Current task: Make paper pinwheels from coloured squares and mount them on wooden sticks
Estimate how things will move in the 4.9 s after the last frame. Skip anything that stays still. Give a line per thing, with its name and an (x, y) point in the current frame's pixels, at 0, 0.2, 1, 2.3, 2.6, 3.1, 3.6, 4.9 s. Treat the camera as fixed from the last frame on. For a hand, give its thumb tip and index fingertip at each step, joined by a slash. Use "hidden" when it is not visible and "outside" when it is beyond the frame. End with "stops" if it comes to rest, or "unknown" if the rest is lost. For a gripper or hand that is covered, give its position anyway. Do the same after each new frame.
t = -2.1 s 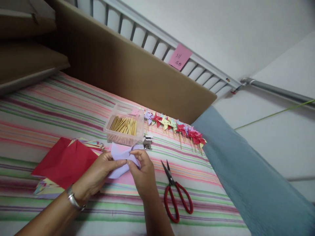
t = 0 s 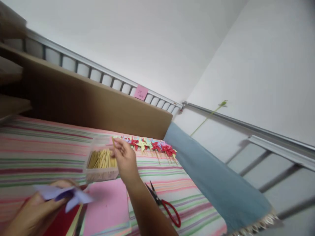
lavender paper pinwheel: hidden (92, 211) (116, 199) (110, 202) stops
wooden stick: (114, 142) (119, 181) (119, 187) (112, 191) (112, 191) (112, 191) stops
right hand: (113, 148)/(111, 139) (119, 182)/(117, 180) (120, 188)/(120, 189) (114, 191)/(112, 194) (114, 190)/(112, 194) (114, 191)/(111, 195) (113, 193)/(110, 193) (115, 195)/(110, 190)

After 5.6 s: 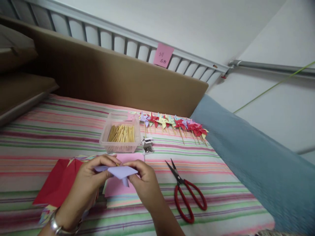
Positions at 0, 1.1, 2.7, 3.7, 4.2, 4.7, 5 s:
lavender paper pinwheel: (120, 172) (100, 144) (105, 132) (107, 132) (105, 134) (105, 134) (110, 129)
wooden stick: hidden (119, 164) (121, 161) (120, 158) (120, 161) (120, 160) (121, 157)
left hand: (118, 168)/(114, 168) (70, 148)/(68, 132) (83, 150)/(77, 131) (103, 157)/(105, 147) (91, 151)/(91, 140) (71, 144)/(71, 141) (97, 150)/(98, 149)
right hand: (127, 173)/(121, 167) (126, 174)/(126, 179) (124, 169)/(127, 173) (122, 169)/(124, 174) (121, 170)/(124, 174) (123, 170)/(125, 174) (122, 168)/(124, 172)

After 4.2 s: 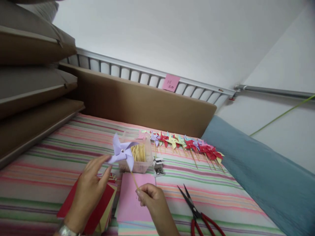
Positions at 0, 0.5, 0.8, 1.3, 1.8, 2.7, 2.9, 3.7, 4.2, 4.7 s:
lavender paper pinwheel: (123, 151) (122, 152) (127, 147) (124, 147) (152, 169) (155, 175) (155, 175) (148, 170) (154, 173) (155, 172)
wooden stick: (134, 180) (135, 179) (135, 175) (128, 176) (135, 187) (138, 192) (138, 192) (134, 187) (138, 191) (138, 191)
left hand: (112, 167)/(113, 157) (100, 160)/(98, 157) (117, 167)/(117, 166) (132, 179)/(132, 181) (136, 192)/(135, 193) (137, 199)/(136, 206) (138, 200)/(136, 206) (133, 195)/(132, 199) (135, 199)/(134, 205) (136, 198)/(133, 204)
right hand: (136, 190)/(138, 195) (138, 190)/(139, 195) (137, 188)/(138, 192) (135, 186)/(135, 191) (171, 168)/(164, 167) (165, 178)/(160, 170) (165, 177)/(161, 173) (171, 171)/(171, 162) (162, 175)/(158, 165) (163, 174)/(158, 167)

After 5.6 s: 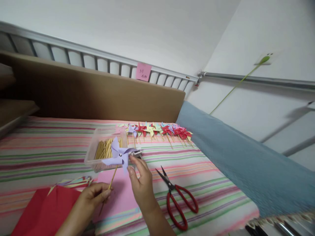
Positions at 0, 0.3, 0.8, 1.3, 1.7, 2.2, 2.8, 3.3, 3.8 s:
lavender paper pinwheel: (121, 155) (123, 156) (123, 156) (124, 158) (104, 149) (106, 154) (102, 168) (95, 175) (94, 175)
wooden stick: (111, 183) (113, 183) (114, 183) (115, 184) (105, 179) (113, 181) (120, 178) (115, 183) (113, 183)
left hand: (113, 189)/(108, 198) (114, 190)/(109, 199) (115, 190)/(108, 200) (117, 191)/(108, 202) (111, 182)/(111, 185) (118, 188)/(117, 190) (83, 178)/(81, 167) (88, 183)/(88, 181) (88, 182)/(90, 183)
right hand: (131, 167)/(129, 156) (130, 167)/(130, 156) (130, 168)/(130, 157) (130, 168)/(129, 157) (124, 168)/(122, 166) (113, 178)/(113, 183) (123, 177)/(122, 184) (119, 182)/(119, 190) (116, 183)/(117, 191)

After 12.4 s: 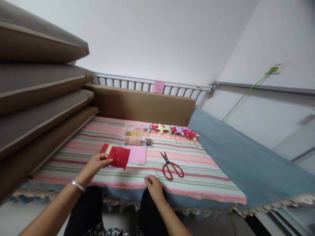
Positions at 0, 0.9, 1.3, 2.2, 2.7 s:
red paper square: (119, 157) (123, 181) (110, 183) (113, 177) (116, 184)
red-handled scissors: (170, 165) (170, 165) (170, 165) (163, 191) (156, 220)
left hand: (114, 159)/(109, 162) (126, 180)/(127, 177) (113, 180)/(113, 180) (113, 173)/(118, 167) (118, 180)/(122, 176)
right hand: (144, 177)/(143, 180) (129, 178)/(128, 177) (160, 170)/(162, 166) unknown

